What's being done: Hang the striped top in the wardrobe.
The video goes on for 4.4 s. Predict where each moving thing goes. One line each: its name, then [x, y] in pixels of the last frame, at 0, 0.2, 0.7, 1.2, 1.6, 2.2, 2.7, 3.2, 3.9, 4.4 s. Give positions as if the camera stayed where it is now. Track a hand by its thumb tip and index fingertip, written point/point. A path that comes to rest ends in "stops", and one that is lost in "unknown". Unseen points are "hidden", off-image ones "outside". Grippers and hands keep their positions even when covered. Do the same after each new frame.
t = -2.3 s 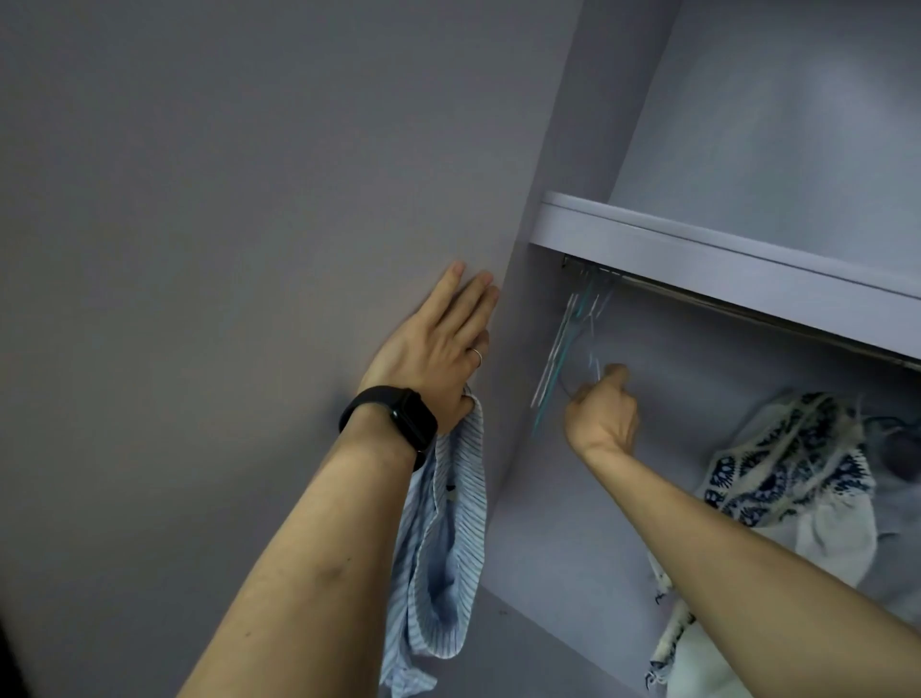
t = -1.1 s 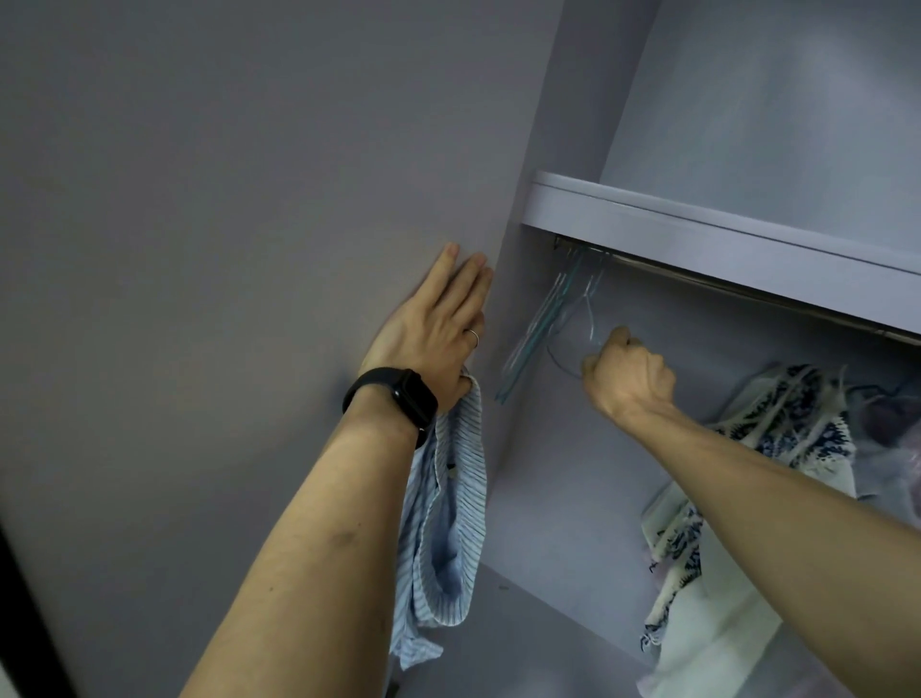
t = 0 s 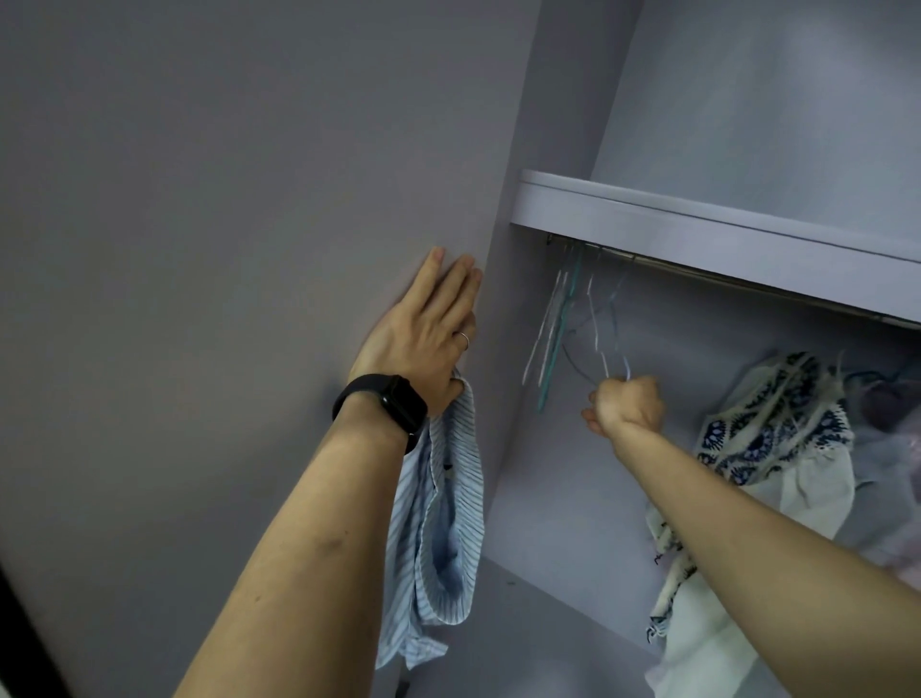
blue striped top: [435, 518] [435, 516] [438, 517] [434, 519] [430, 519] [426, 556] outside outside outside [711, 618]
light blue wire hanger: [602, 345] [608, 338] [608, 333] [617, 352] [594, 387] [659, 461] outside outside outside outside
white wire hanger: [596, 319] [596, 319] [602, 312] [627, 321] [607, 352] [647, 344] stops
left hand: [470, 372]/[483, 297] [470, 370]/[484, 296] [472, 371]/[486, 293] [472, 371]/[484, 293] [470, 372]/[483, 294] [465, 405]/[444, 384] [631, 650]/[622, 605] outside/[716, 671] [772, 550]/[730, 551] [615, 409]/[586, 424]
right hand: [615, 386]/[621, 388] [617, 357]/[620, 372] [648, 337]/[634, 368] [638, 364]/[618, 388] [619, 417]/[595, 441] [668, 498]/[664, 533] outside outside/[919, 678] outside [869, 577]/outside

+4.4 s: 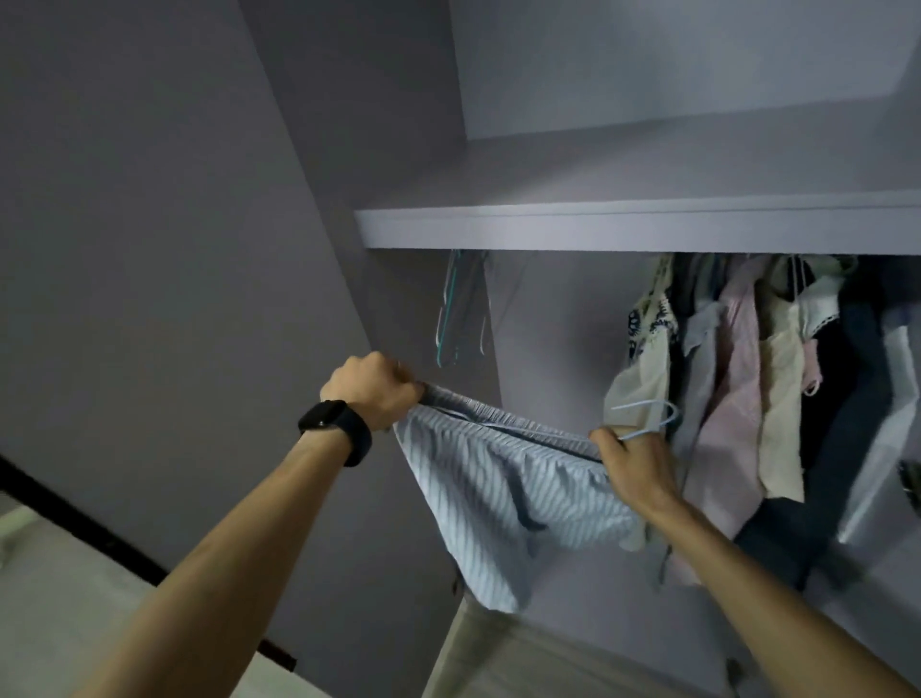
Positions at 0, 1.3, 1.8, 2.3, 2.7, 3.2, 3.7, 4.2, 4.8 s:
blue striped top: [504, 482] [494, 526] [539, 539] [655, 553] [617, 454] [620, 380] stops
light blue wire hanger: [576, 438] [490, 424] [536, 417] [571, 403] [573, 349] [594, 300] [568, 281] hidden hidden
left hand: [413, 386]/[399, 400] [501, 391]/[467, 433] [552, 387]/[529, 416] [534, 303]/[526, 236] [541, 271]/[528, 214] [534, 273]/[522, 220] [527, 285]/[520, 219] [679, 565]/[710, 518] outside
right hand: [598, 434]/[619, 460] [594, 454]/[595, 476] [606, 476]/[636, 504] [639, 460]/[671, 495] [604, 380]/[617, 403] [611, 303]/[623, 322] [600, 339]/[616, 349] [752, 696]/[758, 669] outside

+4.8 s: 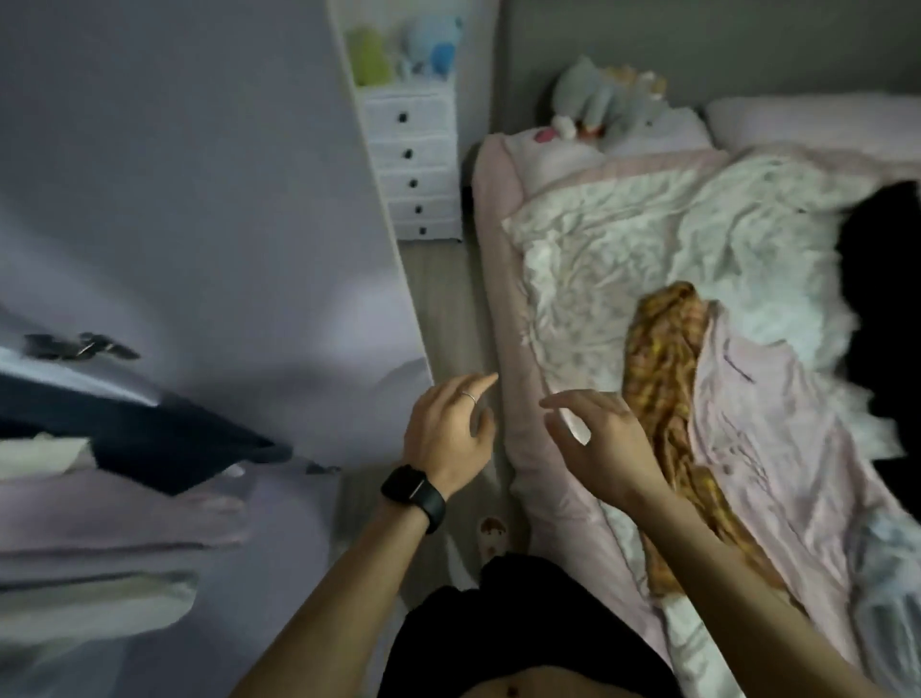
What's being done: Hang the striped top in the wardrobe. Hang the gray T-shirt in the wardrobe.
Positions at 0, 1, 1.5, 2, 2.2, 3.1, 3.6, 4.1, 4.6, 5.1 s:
gray T-shirt with dog print: [885, 597] [885, 597] outside outside outside [504, 359] [340, 469] [201, 566] [161, 643] [203, 689]
left hand: [479, 414]/[486, 378] [800, 574]/[818, 552] [712, 616]/[717, 591] [893, 519]/[912, 514] [834, 312]/[829, 317] [479, 324]/[470, 316] [128, 461]/[154, 464] outside outside outside
right hand: [551, 424]/[544, 413] outside outside outside outside [521, 276]/[540, 283] [402, 343]/[379, 343] [234, 422]/[229, 431] [146, 511]/[147, 490] [111, 543]/[115, 543]

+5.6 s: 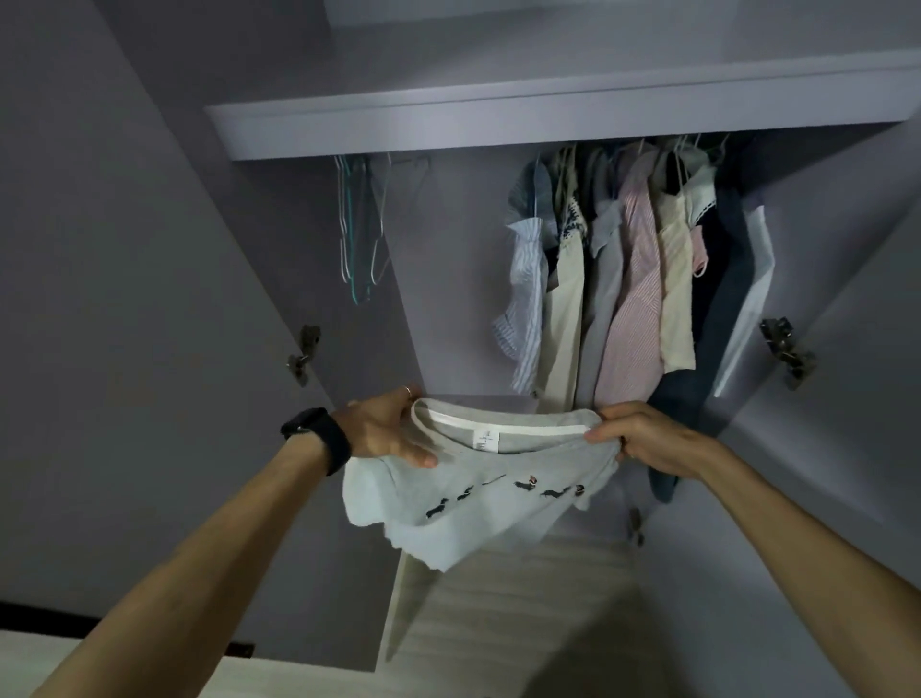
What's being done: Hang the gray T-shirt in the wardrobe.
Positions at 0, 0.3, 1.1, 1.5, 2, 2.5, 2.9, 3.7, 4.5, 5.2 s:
gray T-shirt with dog print: [482, 482] [495, 464] [401, 418] [295, 399] [289, 424] [291, 419] [308, 405] [490, 528] [414, 418] [417, 405]
white wire hanger: [384, 223] [384, 223] [384, 223] [384, 223] [384, 222] [412, 215] [459, 312] [509, 455] [555, 235] [463, 301]
left hand: [438, 457]/[427, 416] [415, 377]/[403, 379] [292, 347]/[290, 331] [201, 324]/[210, 304] [237, 322]/[244, 285] [219, 325]/[232, 293] [223, 324]/[233, 307] [416, 454]/[445, 435] [398, 325]/[406, 321] [372, 243]/[386, 249]
right hand: [582, 445]/[580, 445] [579, 413]/[598, 417] [470, 346]/[496, 352] [390, 292]/[402, 280] [369, 244]/[410, 217] [414, 183]/[424, 208] [483, 343]/[466, 345] [546, 386]/[531, 404] [572, 278]/[572, 292] [504, 331]/[509, 343]

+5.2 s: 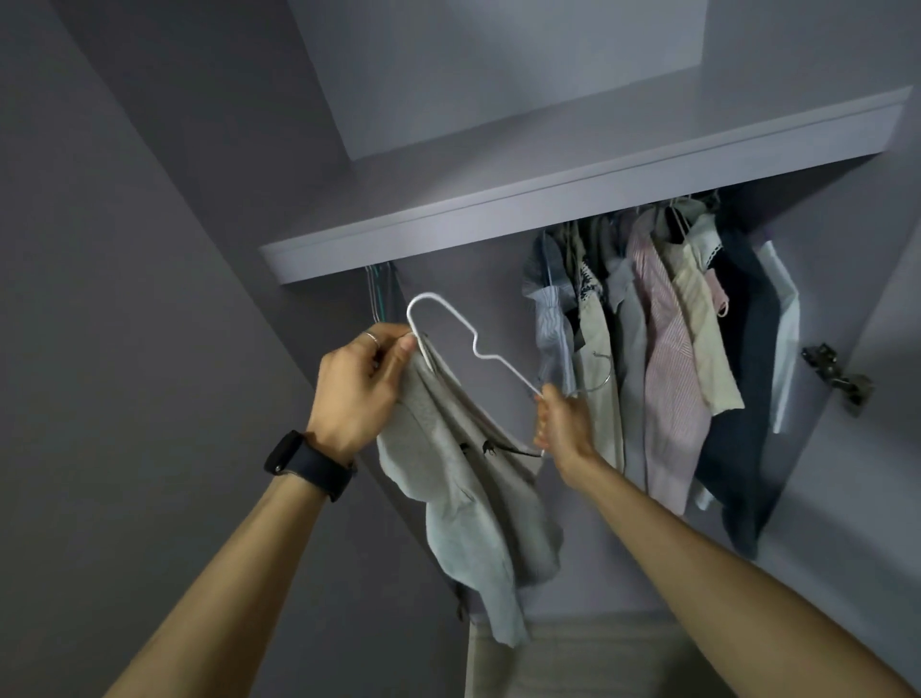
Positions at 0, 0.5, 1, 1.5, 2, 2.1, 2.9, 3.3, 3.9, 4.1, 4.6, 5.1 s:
gray T-shirt with dog print: [468, 482] [501, 449] [519, 470] [514, 510] [449, 529] [457, 512] [491, 524] [509, 533] [566, 517] [572, 489] [495, 420] [484, 393]
white wire hanger: [497, 374] [558, 379] [514, 383] [485, 398] [462, 428] [458, 435] [476, 447] [490, 450] [514, 407] [509, 364] [482, 312] [481, 304]
left hand: [409, 338]/[422, 341] [360, 355]/[369, 360] [430, 375]/[439, 379] [474, 397]/[485, 399] [481, 380]/[464, 411] [468, 392]/[458, 419] [486, 402]/[482, 426] [505, 406]/[499, 425] [482, 376]/[459, 344] [433, 338]/[403, 281] [406, 266]/[366, 222] [396, 260]/[364, 219]
right hand: [541, 396]/[547, 408] [600, 359]/[610, 394] [520, 336]/[554, 364] [469, 360]/[502, 385] [538, 421]/[530, 422] [564, 409]/[553, 407] [629, 446]/[604, 414] [567, 471]/[563, 466] [545, 415]/[550, 422] [527, 381]/[533, 395] [491, 330]/[487, 341] [483, 323]/[485, 324]

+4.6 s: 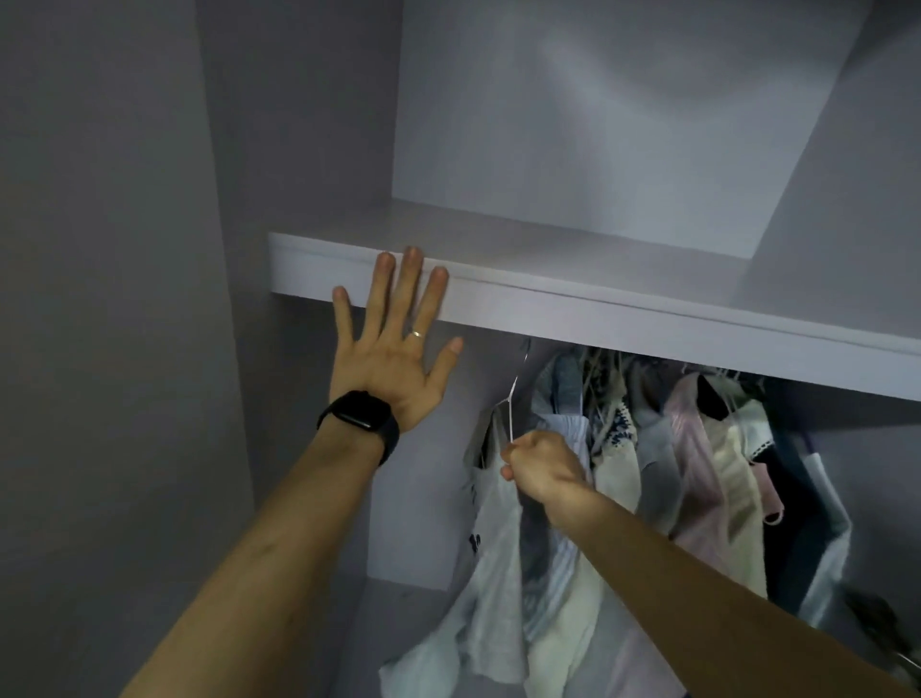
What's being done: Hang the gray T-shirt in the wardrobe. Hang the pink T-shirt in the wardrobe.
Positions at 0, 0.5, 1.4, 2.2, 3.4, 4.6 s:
gray T-shirt with dog print: [482, 576] [459, 520] [520, 485] [562, 489] hidden hidden
white wire hanger: [509, 425] [494, 408] [540, 377] [578, 376] hidden hidden
left hand: [452, 338]/[428, 266] [441, 325]/[425, 263] [443, 341]/[421, 273] outside/[640, 680] unknown
right hand: [510, 450]/[503, 462] [489, 431]/[489, 432] [533, 422]/[548, 410] outside unknown

